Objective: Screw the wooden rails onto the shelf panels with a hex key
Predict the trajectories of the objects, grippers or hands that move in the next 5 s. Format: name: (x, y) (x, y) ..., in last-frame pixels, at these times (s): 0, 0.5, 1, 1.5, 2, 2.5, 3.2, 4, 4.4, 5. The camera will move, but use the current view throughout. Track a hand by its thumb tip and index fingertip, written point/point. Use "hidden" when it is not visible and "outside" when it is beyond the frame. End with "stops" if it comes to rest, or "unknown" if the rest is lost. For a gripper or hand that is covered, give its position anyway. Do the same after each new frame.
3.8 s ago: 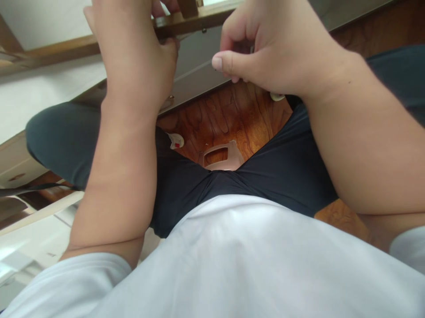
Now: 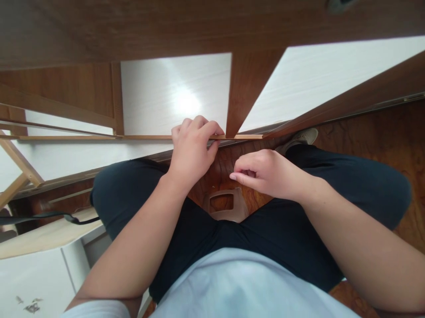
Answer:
left hand: (214, 141)/(220, 137) (215, 142)/(222, 137) (219, 156)/(225, 155) (243, 152)/(239, 160) (242, 149)/(238, 156) (241, 148)/(237, 156) (242, 148)/(236, 155) (242, 147)/(236, 156) (243, 146)/(237, 152) (243, 142)/(235, 152)
right hand: (234, 176)/(246, 181) (234, 177)/(246, 181) (236, 172)/(247, 178) (239, 162)/(246, 169) (240, 164)/(246, 171) (238, 165)/(245, 171) (238, 164)/(246, 170) (240, 164)/(245, 168) (245, 162)/(253, 159) (240, 163)/(248, 169)

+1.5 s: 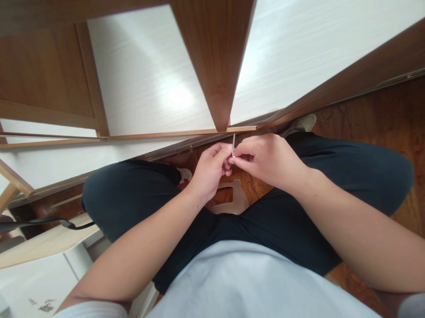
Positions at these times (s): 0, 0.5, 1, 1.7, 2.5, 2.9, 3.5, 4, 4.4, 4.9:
left hand: (236, 146)/(233, 155) (235, 143)/(231, 151) (234, 142)/(230, 150) (235, 142)/(230, 150) (235, 141)/(230, 151) (236, 140)/(231, 147) (235, 136)/(228, 146) (235, 135)/(226, 148) (235, 136)/(229, 149) (234, 134)/(232, 146)
right hand: (233, 157)/(241, 163) (234, 159)/(241, 166) (233, 160)/(240, 165) (233, 160)/(241, 165) (234, 159)/(240, 163) (239, 156)/(248, 153) (234, 158)/(243, 163) (231, 160)/(238, 163) (231, 160)/(238, 160) (233, 158)/(243, 155)

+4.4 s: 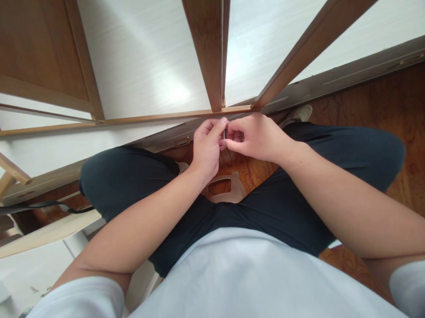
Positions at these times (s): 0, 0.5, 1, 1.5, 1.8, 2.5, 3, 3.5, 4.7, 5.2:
left hand: (228, 116)/(223, 130) (227, 113)/(226, 127) (227, 112)/(224, 126) (228, 111)/(225, 125) (227, 111)/(224, 124) (229, 112)/(229, 125) stops

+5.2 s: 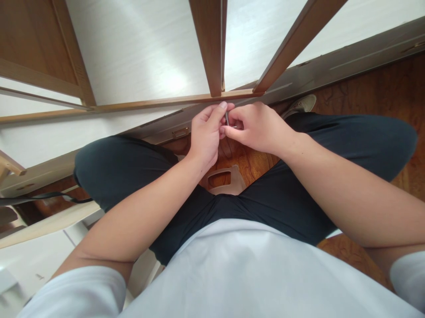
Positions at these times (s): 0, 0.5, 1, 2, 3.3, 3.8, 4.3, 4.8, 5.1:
right hand: (225, 130)/(233, 132) (228, 129)/(236, 124) (230, 131)/(237, 130) (226, 133)/(235, 133) (225, 127)/(228, 135) (224, 128)/(228, 131) (230, 127)/(237, 122) (231, 126)/(236, 127) (229, 128)/(233, 134)

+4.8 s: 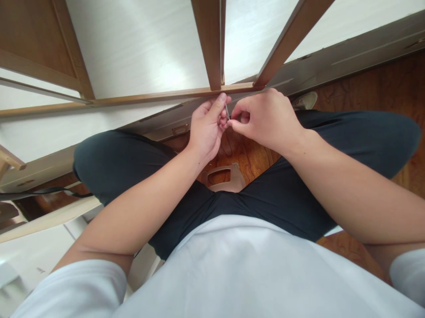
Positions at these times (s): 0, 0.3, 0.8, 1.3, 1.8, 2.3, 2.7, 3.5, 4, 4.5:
small metal hex key: (227, 111) (228, 111) (221, 114) (212, 113) (213, 113) (213, 114) (214, 114) (218, 113) stops
left hand: (226, 89)/(228, 102) (229, 89)/(228, 103) (226, 92)/(228, 98) (213, 95)/(218, 101) (214, 96)/(220, 101) (214, 94)/(220, 101) (216, 93)/(223, 101) stops
right hand: (231, 121)/(236, 121) (229, 122)/(232, 129) (222, 122)/(221, 123) (213, 120)/(214, 125) (213, 120)/(215, 125) (213, 123)/(214, 125) (215, 122)/(216, 124) (218, 121)/(217, 121) stops

